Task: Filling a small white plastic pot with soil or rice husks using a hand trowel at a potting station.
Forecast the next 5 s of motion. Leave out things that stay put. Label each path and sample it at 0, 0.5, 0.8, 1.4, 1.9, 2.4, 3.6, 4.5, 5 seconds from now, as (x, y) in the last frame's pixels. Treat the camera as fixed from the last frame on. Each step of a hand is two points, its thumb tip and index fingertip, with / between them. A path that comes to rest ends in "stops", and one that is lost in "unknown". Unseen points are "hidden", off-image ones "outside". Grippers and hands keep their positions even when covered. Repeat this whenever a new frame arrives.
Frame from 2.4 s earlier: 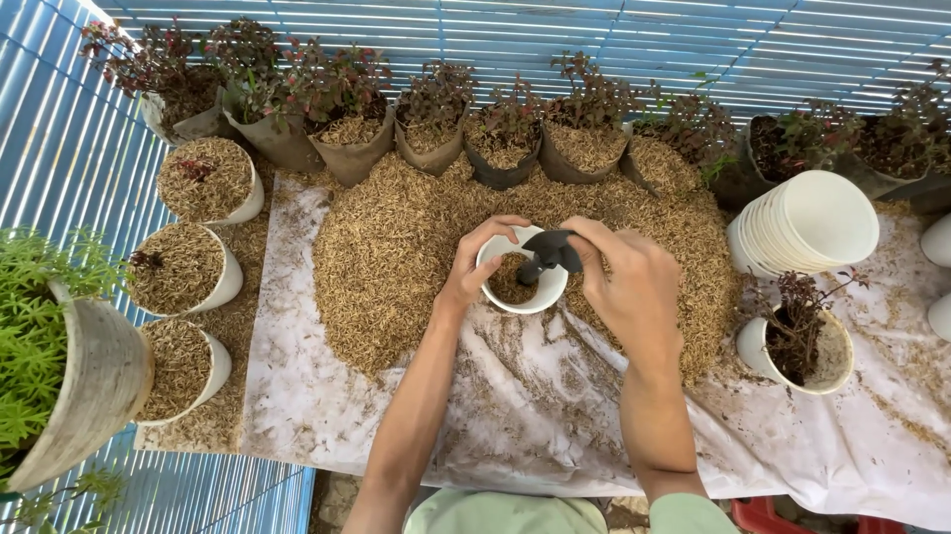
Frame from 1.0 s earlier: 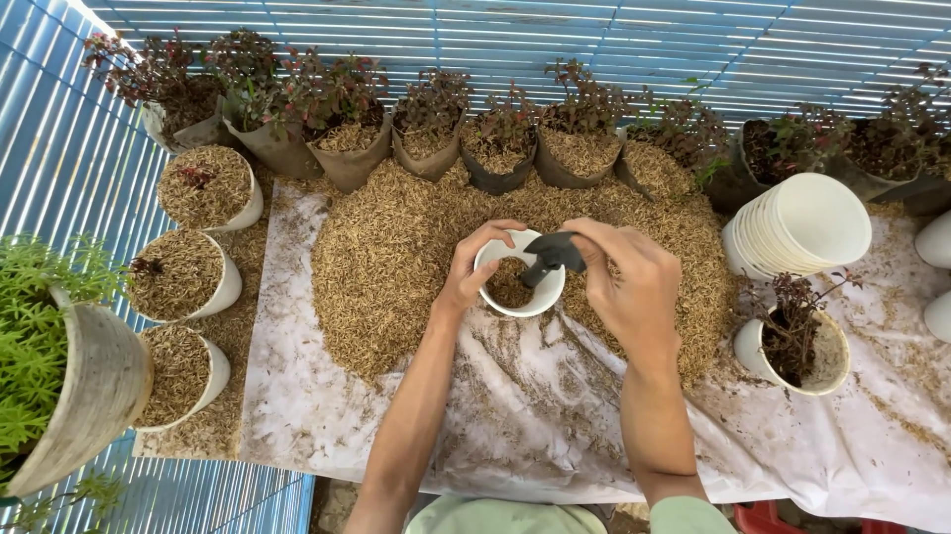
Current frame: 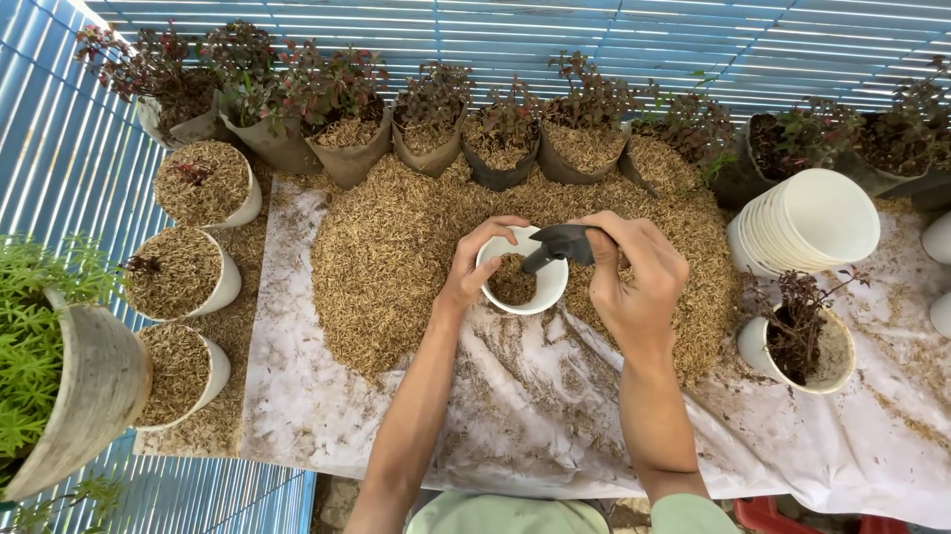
black hand trowel: (559, 246) (543, 244) (540, 244) (556, 236) (544, 249) (572, 230) (554, 240) (568, 235) (546, 247)
right hand: (596, 228)/(581, 216) (571, 234)/(553, 226) (562, 232)/(549, 226) (585, 219)/(572, 200) (570, 237)/(555, 227) (607, 217)/(595, 198) (582, 228)/(567, 214) (602, 220)/(589, 206) (569, 234)/(551, 226)

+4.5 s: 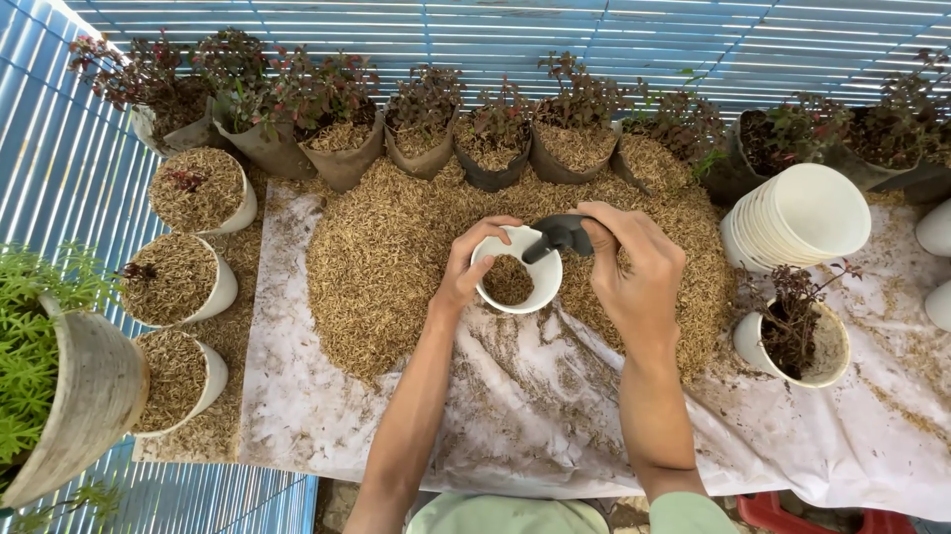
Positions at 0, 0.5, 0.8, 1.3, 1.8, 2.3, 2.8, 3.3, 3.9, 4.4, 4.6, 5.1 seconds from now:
black hand trowel: (559, 234) (537, 247) (535, 245) (537, 243) (552, 242) (533, 246) (541, 246) (523, 249) (533, 235) (524, 247) (517, 255) (544, 257)
left hand: (493, 253)/(512, 245) (493, 252)/(512, 245) (492, 250)/(513, 244) (492, 251)/(511, 244) (493, 253)/(511, 246) (494, 251)/(513, 244) (492, 252)/(512, 226) stops
right hand: (591, 219)/(579, 205) (560, 233)/(542, 226) (561, 234)/(541, 221) (564, 235)/(548, 220) (590, 230)/(575, 211) (565, 237)/(537, 223) (577, 237)/(551, 220) (558, 239)/(533, 225) (578, 230)/(554, 216) (565, 237)/(541, 226) (558, 250)/(532, 243) (575, 239)/(555, 227)

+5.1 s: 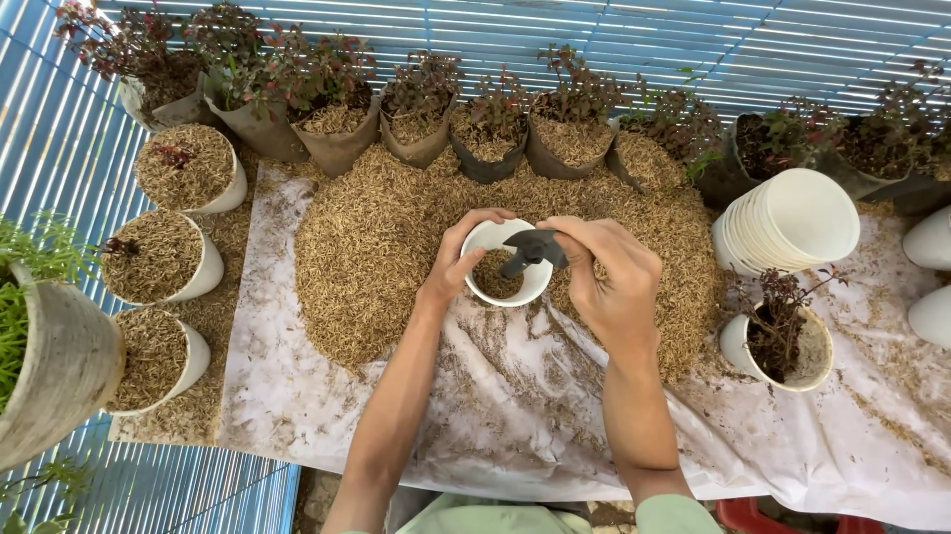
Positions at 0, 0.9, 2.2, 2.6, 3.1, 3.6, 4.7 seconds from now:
black hand trowel: (532, 248) (535, 239) (498, 248) (512, 256) (535, 255) (555, 244) (552, 228)
right hand: (565, 231)/(544, 218) (571, 227)/(549, 212) (525, 242)/(506, 234) (543, 244)/(519, 230) (569, 244)/(545, 233) (584, 235)/(563, 211) (583, 216)/(564, 201)

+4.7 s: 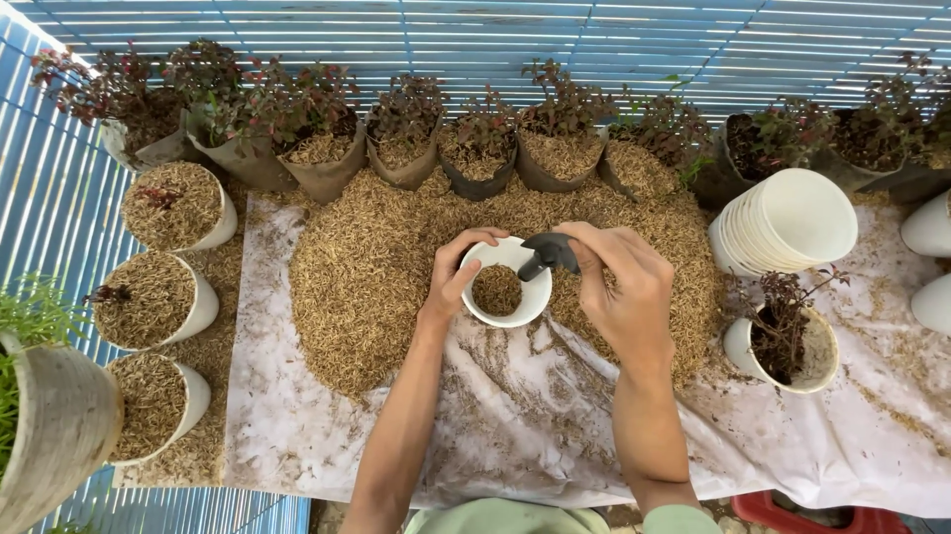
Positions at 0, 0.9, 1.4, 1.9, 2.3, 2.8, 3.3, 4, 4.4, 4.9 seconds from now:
small white plastic pot: (505, 282) (507, 283) (505, 283) (506, 283) (504, 283) (502, 283) (505, 285) (510, 294) (511, 286) (480, 322)
black hand trowel: (548, 252) (525, 241) (502, 277) (537, 268) (514, 268) (500, 272) (520, 254) (506, 253) (599, 227) (572, 233)
left hand: (479, 256)/(500, 245) (484, 255)/(502, 246) (473, 252)/(500, 246) (478, 256)/(502, 248) (478, 254)/(502, 247) (479, 255)/(502, 247) (477, 256)/(501, 247) (501, 284)/(501, 245) (529, 331)/(497, 236) (489, 377)/(472, 273)
right hand: (579, 238)/(559, 225) (565, 236)/(542, 219) (541, 257)/(518, 248) (572, 251)/(548, 243) (540, 252)/(518, 247) (533, 261)/(513, 254) (538, 240)/(525, 229) (494, 274)/(501, 288) (624, 250)/(618, 237) (581, 260)/(589, 256)

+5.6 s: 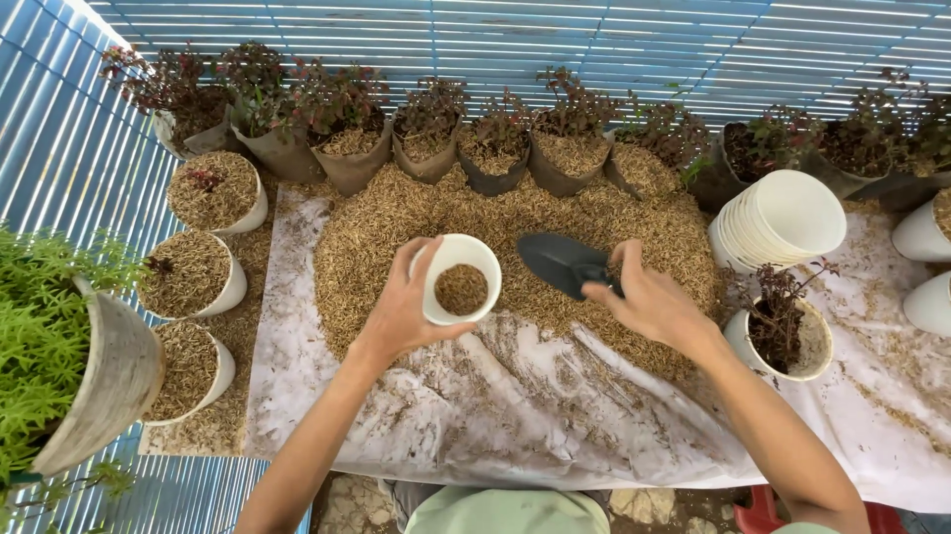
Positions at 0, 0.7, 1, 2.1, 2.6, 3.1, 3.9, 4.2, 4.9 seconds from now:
small white plastic pot: (456, 280) (461, 300) (474, 315) (496, 293) (501, 281) stops
black hand trowel: (569, 266) (522, 302) (546, 285) (567, 242) (522, 288) (526, 267) (509, 276) (510, 269) (515, 297)
left hand: (476, 333)/(445, 238) (473, 356)/(454, 258) (483, 369)/(469, 271) (510, 344)/(462, 235) (512, 332)/(474, 237) (513, 332)/(478, 236) (514, 331)/(487, 238) stops
right hand: (596, 290)/(610, 272) (535, 327)/(542, 318) (557, 301)/(571, 284) (591, 268)/(596, 251) (553, 310)/(553, 290) (561, 277)/(542, 265) (542, 271)/(537, 280) (538, 266)/(538, 274) (548, 286)/(544, 294)

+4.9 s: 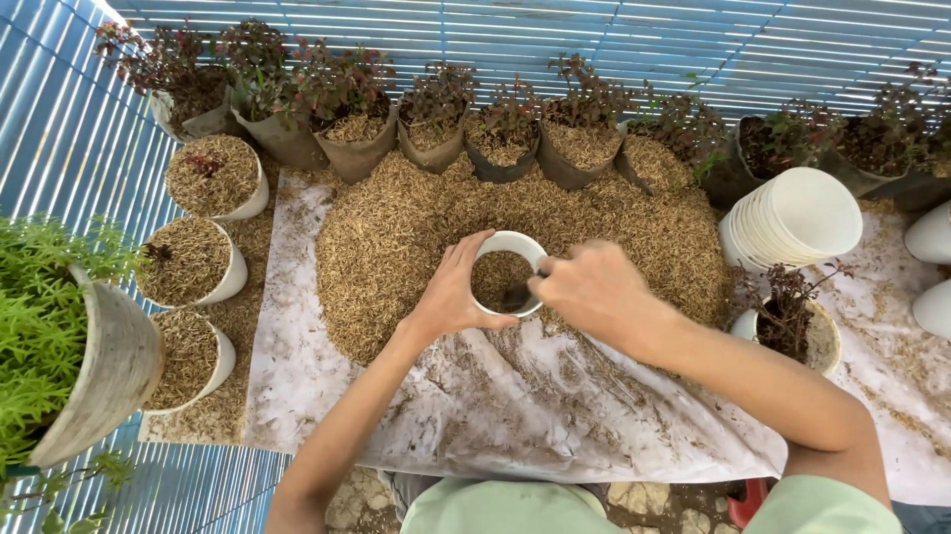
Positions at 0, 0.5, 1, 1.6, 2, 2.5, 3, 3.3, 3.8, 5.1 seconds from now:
black hand trowel: (522, 292) (513, 274) (520, 295) (539, 231) (551, 238) (552, 248) (575, 228) (548, 232) (556, 241) (512, 248)
right hand: (556, 281)/(552, 289) (543, 263)/(548, 271) (553, 281)/(567, 288) (564, 238)/(534, 223) (548, 238)/(557, 217) (564, 250)/(563, 211) (586, 223)/(590, 191) (577, 226)/(569, 212) (587, 231)/(569, 219) (564, 241)/(540, 238)

